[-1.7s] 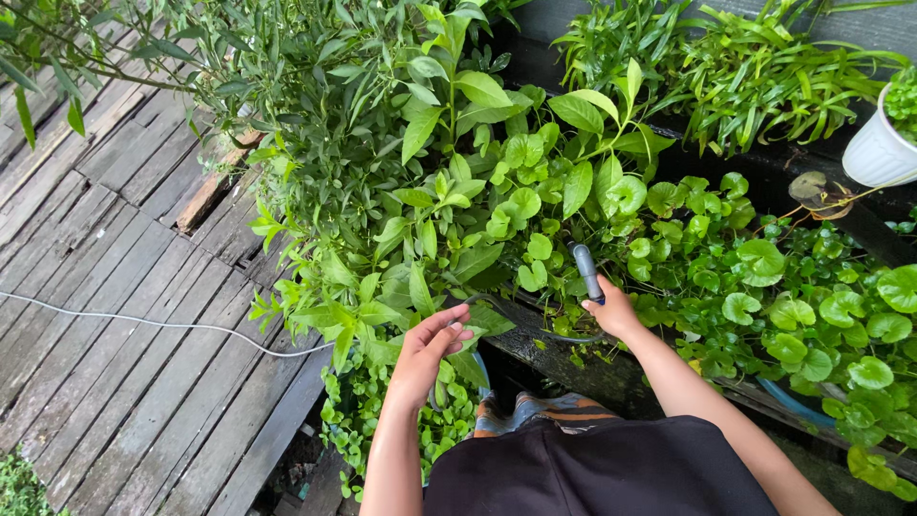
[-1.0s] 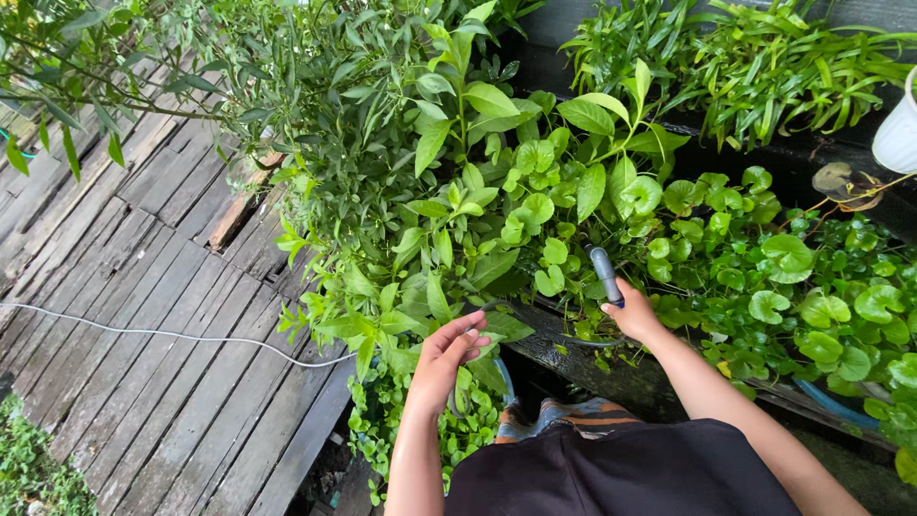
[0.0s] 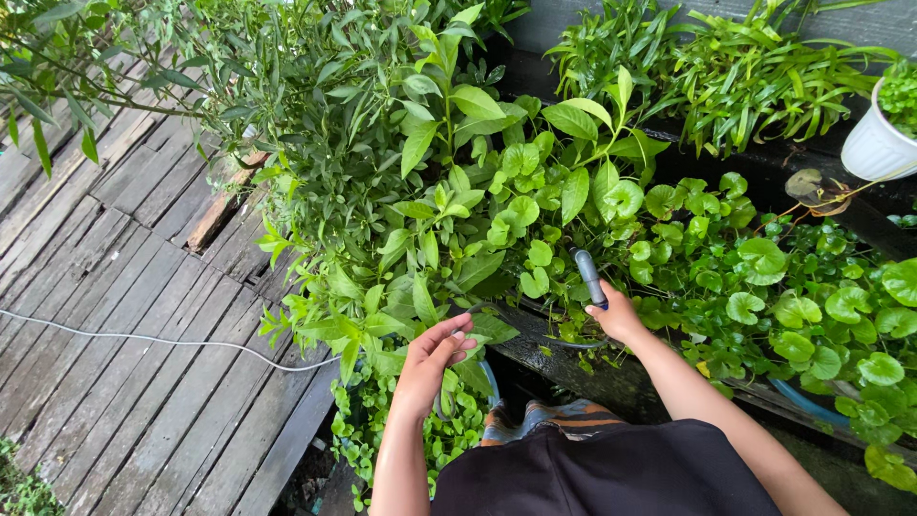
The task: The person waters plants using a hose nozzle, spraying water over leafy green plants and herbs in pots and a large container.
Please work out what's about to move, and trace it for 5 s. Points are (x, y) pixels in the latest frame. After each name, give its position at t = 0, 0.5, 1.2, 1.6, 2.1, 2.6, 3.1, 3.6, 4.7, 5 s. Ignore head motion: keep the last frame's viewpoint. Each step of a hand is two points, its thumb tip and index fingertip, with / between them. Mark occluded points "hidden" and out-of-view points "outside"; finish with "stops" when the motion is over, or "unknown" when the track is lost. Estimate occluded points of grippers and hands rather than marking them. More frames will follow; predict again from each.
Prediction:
grey spray nozzle with brass tip: (587, 272) (587, 272) (587, 272) (587, 273) (599, 265) (617, 226) (606, 213) (632, 191) (768, 198) (759, 231)
thin grey hose: (460, 321) (460, 321) (460, 322) (459, 322) (456, 322) (450, 316) (445, 312) (440, 312) (486, 314) (497, 320)
left hand: (459, 335)/(467, 317) (458, 335)/(466, 317) (457, 335)/(466, 317) (458, 336)/(466, 317) (453, 337)/(462, 317) (445, 336)/(453, 317) (440, 336)/(447, 314) (432, 337)/(440, 313) (474, 334)/(484, 314) (486, 337)/(497, 318)
right hand: (586, 311)/(596, 278) (586, 310)/(597, 277) (586, 312)/(597, 278) (586, 312)/(600, 278) (596, 304)/(603, 281) (624, 271)/(631, 253) (640, 264)/(637, 252) (662, 242)/(663, 237) (769, 250)/(772, 271) (762, 276)/(761, 292)

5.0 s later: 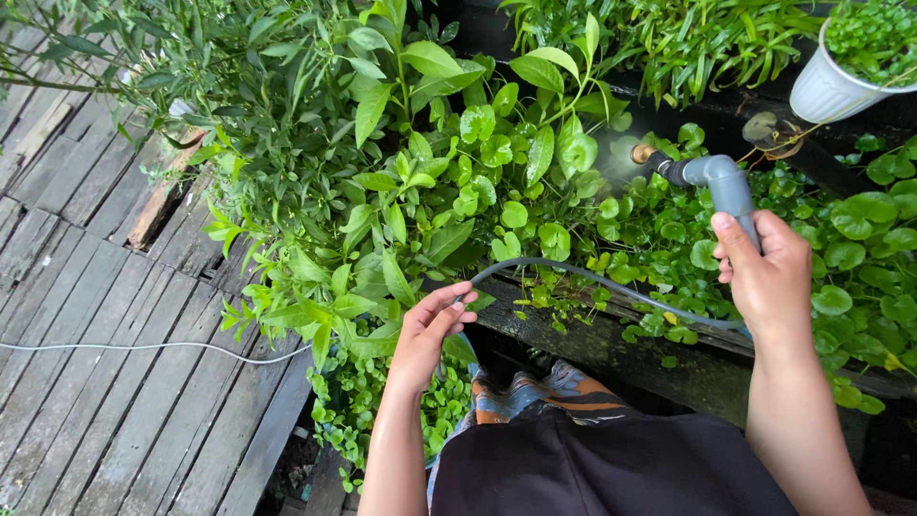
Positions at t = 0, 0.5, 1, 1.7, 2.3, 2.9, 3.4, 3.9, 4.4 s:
grey spray nozzle with brass tip: (715, 173) (628, 230) (592, 256) (614, 230) (544, 236) (539, 240) stops
thin grey hose: (467, 287) (485, 295) (493, 294) (515, 276) (589, 248) (586, 287) (578, 279) stops
left hand: (457, 305)/(467, 285) (474, 313)/(485, 295) (480, 314)/(490, 296) (512, 298)/(520, 281) (559, 260)/(551, 264) (551, 278)/(533, 272) stops
right hand: (719, 217)/(719, 233) (640, 264)/(650, 255) (605, 281)/(615, 263) (620, 269)/(637, 263) (570, 276)/(560, 250) (606, 209)/(595, 203) (600, 213)/(594, 217) (601, 221)/(597, 223) (597, 214)/(597, 205)

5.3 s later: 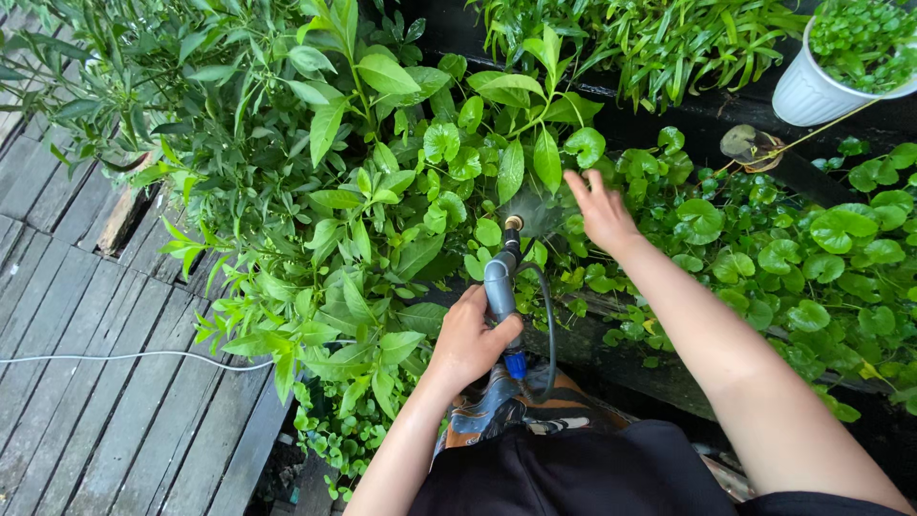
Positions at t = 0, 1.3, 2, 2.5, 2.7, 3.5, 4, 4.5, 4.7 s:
grey spray nozzle with brass tip: (499, 280) (519, 269) (515, 263) (518, 267) (518, 271) (515, 283) (516, 278) (513, 265) (516, 250)
thin grey hose: (552, 321) (571, 307) (562, 297) (571, 306) (569, 311) (569, 326) (559, 363) (497, 292) (413, 348)
left hand: (516, 321)/(497, 312) (534, 312)/(514, 304) (530, 311)/(508, 299) (534, 313)/(512, 302) (535, 318)/(512, 306) (538, 328)/(515, 313) (545, 326)/(522, 301) (499, 341)/(483, 318) (434, 357)/(433, 350)
right hand: (604, 215)/(568, 175) (618, 209)/(612, 206) (606, 210)/(612, 204) (622, 209)/(624, 211) (631, 171)/(627, 169) (620, 176)/(618, 159) (542, 298)/(532, 295) (526, 286)/(521, 278) (526, 273)/(527, 271)

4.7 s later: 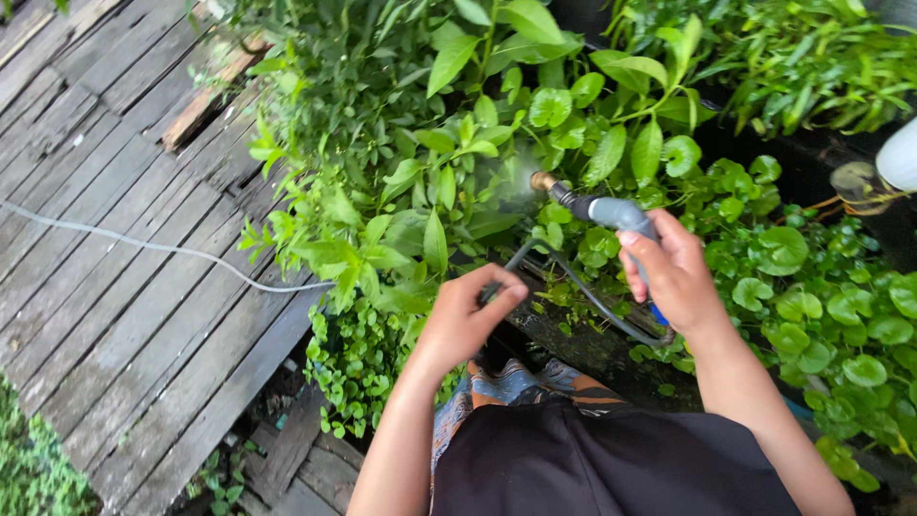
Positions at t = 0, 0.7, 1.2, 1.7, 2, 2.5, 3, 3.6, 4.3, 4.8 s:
grey spray nozzle with brass tip: (619, 215) (543, 214) (493, 223) (470, 248) (419, 303) (386, 425) (415, 498) (348, 472) (165, 350) (109, 262)
thin grey hose: (499, 281) (335, 388) (256, 464) (153, 498) outside outside outside outside outside outside
left hand: (520, 293)/(515, 289) (320, 383)/(311, 429) (266, 461)/(237, 455) (170, 486)/(134, 497) (104, 494)/outside outside outside (3, 476)/outside outside outside
right hand: (624, 239)/(622, 239) (548, 229)/(553, 241) (497, 238)/(507, 244) (473, 263)/(486, 267) (417, 319)/(430, 315) (371, 443)/(391, 449) (398, 514)/outside (335, 483)/(348, 491) (151, 357)/(169, 370) (99, 264)/(108, 289)

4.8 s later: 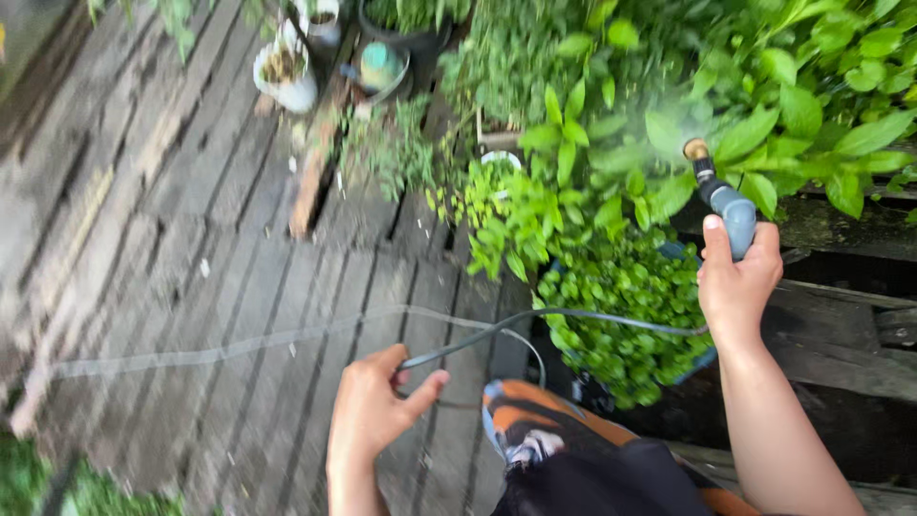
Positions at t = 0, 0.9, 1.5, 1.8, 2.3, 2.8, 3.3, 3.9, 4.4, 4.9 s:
grey spray nozzle with brass tip: (731, 209) (637, 219) (615, 273) (596, 282) (644, 308) (631, 325) (615, 321) (573, 305) (581, 304) (642, 324)
thin grey hose: (408, 364) (347, 225) (338, 214) (348, 218) (371, 236) (380, 264) (367, 268) (340, 245) (324, 214) (345, 213)
left hand: (439, 376)/(394, 383) (359, 231)/(346, 231) (348, 222)/(341, 221) (358, 228)/(352, 227) (371, 215)/(368, 241) (381, 248)/(380, 250) (365, 252)/(373, 250) (338, 230)/(344, 229) (336, 233)/(330, 225) (352, 221)/(349, 212)
right hand: (713, 220)/(728, 242) (620, 222)/(620, 255) (592, 277)/(593, 305) (575, 290)/(580, 318) (625, 311)/(628, 339) (619, 328)/(623, 360) (603, 326)/(605, 347) (560, 310)/(564, 335) (563, 302)/(566, 329) (627, 317)/(626, 321)

